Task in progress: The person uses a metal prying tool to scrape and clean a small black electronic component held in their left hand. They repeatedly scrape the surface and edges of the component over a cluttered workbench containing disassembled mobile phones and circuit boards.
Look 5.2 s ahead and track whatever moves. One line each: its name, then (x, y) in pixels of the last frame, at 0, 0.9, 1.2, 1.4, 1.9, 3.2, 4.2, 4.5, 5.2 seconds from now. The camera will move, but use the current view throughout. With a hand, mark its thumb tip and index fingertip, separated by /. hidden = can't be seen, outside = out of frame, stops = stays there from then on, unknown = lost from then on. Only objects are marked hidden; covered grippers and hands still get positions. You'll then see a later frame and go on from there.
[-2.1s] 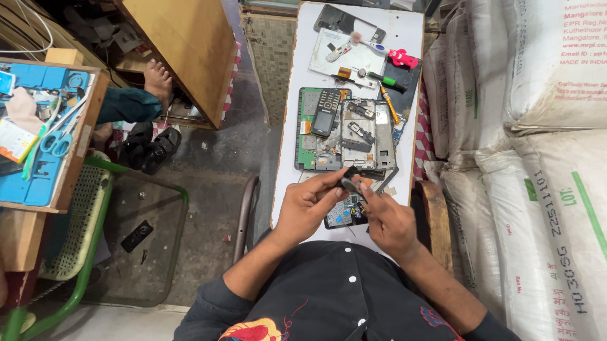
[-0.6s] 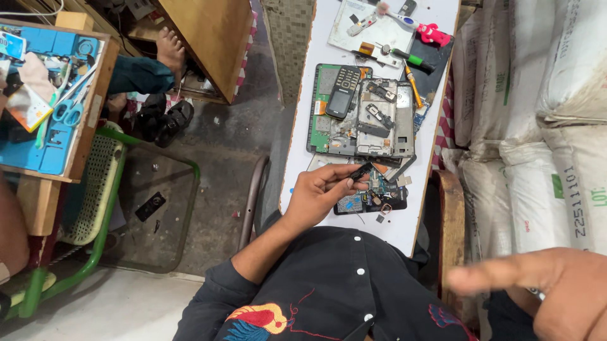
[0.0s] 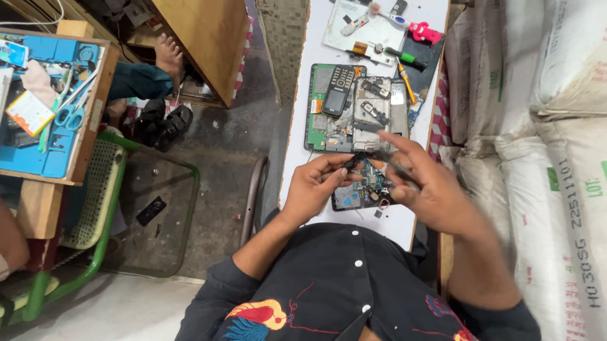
metal prying tool: (399, 170) (368, 171) (387, 156) (370, 153) (377, 143) (388, 140) (365, 146) (358, 145) (368, 143)
small black electronic component: (354, 162) (361, 157) (355, 156) (350, 152) (351, 139) (352, 136) (334, 131) (339, 139) (354, 133)
left hand: (343, 170)/(352, 156) (347, 169)/(351, 148) (343, 166)/(345, 144) (341, 161)/(340, 133) (340, 152)/(339, 122) (338, 148)/(345, 133) (320, 144)/(326, 131) (329, 146)/(332, 125) (340, 147)/(342, 124)
right hand: (390, 193)/(376, 150) (386, 180)/(380, 168) (394, 176)/(388, 163) (382, 166)/(378, 152) (382, 157)/(378, 144) (399, 148)/(396, 137) (374, 153)/(373, 147) (375, 153)/(371, 142) (381, 149)/(381, 139)

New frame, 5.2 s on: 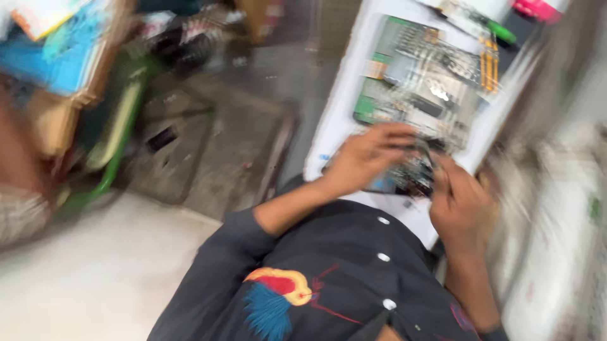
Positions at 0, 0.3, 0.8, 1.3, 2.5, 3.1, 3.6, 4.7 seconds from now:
metal prying tool: (430, 158) (434, 139) (407, 129) (497, 162) (444, 167) (431, 176) (409, 188) (433, 169)
small black electronic component: (418, 145) (408, 137) (393, 126) hidden (388, 159) (392, 165) (400, 164) (387, 159)
left hand: (398, 156)/(407, 130) (407, 143)/(422, 120) (385, 132)/(390, 117) (380, 139)/(384, 133) (389, 163)/(394, 154) (393, 173)/(399, 152) (394, 174)/(403, 158) (383, 158)/(382, 143)
right hand: (444, 170)/(447, 158) (442, 154)/(435, 148) (414, 142)/(405, 140) (461, 161)/(469, 150) (443, 173)/(449, 165) (430, 183)/(439, 178) (393, 187)/(400, 177) (430, 181)/(438, 175)

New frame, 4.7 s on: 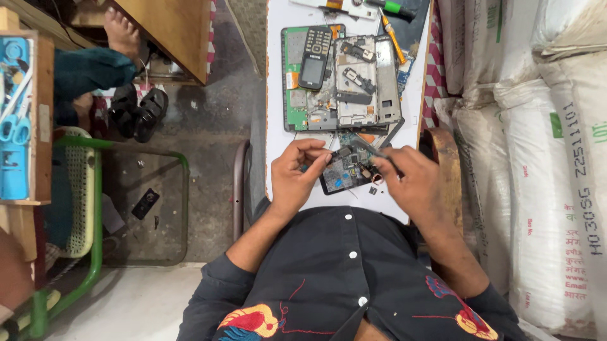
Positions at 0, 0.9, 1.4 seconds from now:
metal prying tool: (374, 151) (359, 151) (366, 148)
small black electronic component: (331, 155) (333, 143) (333, 141)
right hand: (373, 162)/(380, 154) (365, 154)/(371, 146) (365, 155)/(372, 148)

